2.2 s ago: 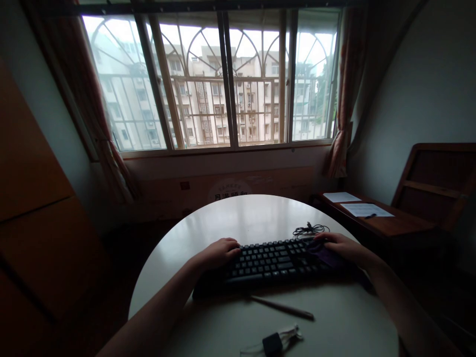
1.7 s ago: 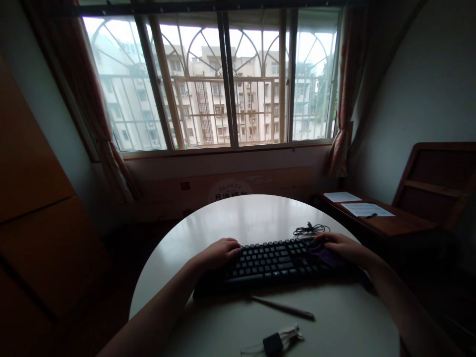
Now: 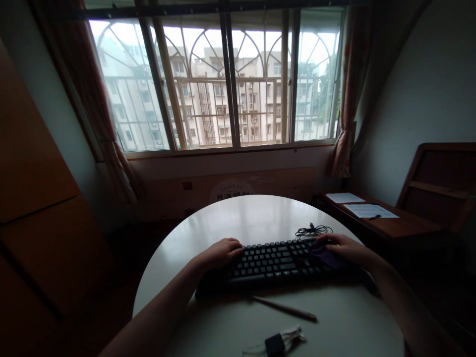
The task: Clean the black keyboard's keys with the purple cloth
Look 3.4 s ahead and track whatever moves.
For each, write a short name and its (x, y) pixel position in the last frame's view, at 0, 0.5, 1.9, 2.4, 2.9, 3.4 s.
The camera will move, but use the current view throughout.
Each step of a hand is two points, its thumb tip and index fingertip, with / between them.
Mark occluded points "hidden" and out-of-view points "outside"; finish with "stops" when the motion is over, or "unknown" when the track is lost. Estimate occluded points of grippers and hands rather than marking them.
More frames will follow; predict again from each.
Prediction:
purple cloth: (329, 258) (331, 258) (335, 259) (337, 261) (341, 251) (351, 243)
right hand: (326, 248)/(316, 241) (327, 248)/(316, 242) (336, 255)/(316, 239) (334, 254)/(316, 239) (336, 233)/(332, 231) (349, 221)/(351, 218)

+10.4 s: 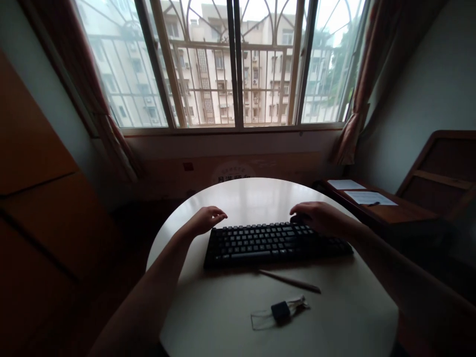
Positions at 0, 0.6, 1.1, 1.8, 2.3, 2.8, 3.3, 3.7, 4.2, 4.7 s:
purple cloth: (301, 221) (224, 241) (254, 231) (233, 239) (215, 247) (217, 245) stops
left hand: (226, 217)/(226, 220) (220, 220)/(221, 221) (220, 223)/(220, 222) (220, 225)/(221, 223) (219, 225)/(221, 223) (222, 230)/(223, 231) stops
right hand: (303, 219)/(291, 218) (225, 238)/(217, 237) (253, 231)/(246, 229) (241, 238)/(233, 237) (223, 253)/(217, 252) (218, 262)/(206, 260) (220, 253)/(218, 255) (217, 258)/(205, 255) (217, 252)/(217, 252) (217, 258)/(205, 256)

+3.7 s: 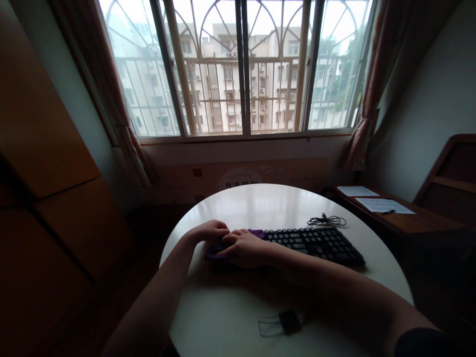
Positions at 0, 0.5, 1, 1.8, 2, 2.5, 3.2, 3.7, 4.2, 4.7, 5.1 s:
right hand: (226, 260)/(214, 257) (225, 255)/(225, 254) (226, 260)/(214, 257) (226, 261)/(215, 257) (229, 257)/(219, 257) (229, 255)/(223, 255) (228, 261)/(219, 257) (228, 260)/(228, 256) (228, 259)/(220, 254) (228, 258)/(218, 257) (230, 259)/(228, 256)

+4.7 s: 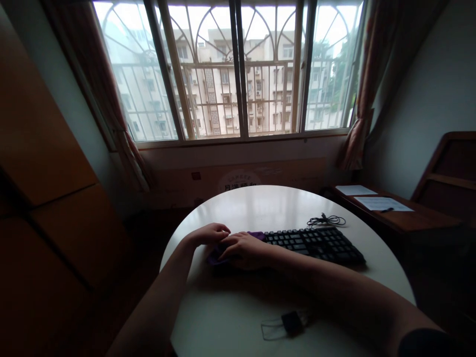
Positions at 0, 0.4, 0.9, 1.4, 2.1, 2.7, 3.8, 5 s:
right hand: (229, 262)/(219, 261) (231, 264)/(229, 261) (231, 265)/(233, 262) (231, 262)/(232, 261) (231, 263)/(231, 262) (231, 266)/(227, 262) (231, 263)/(228, 260) (231, 262)/(231, 262)

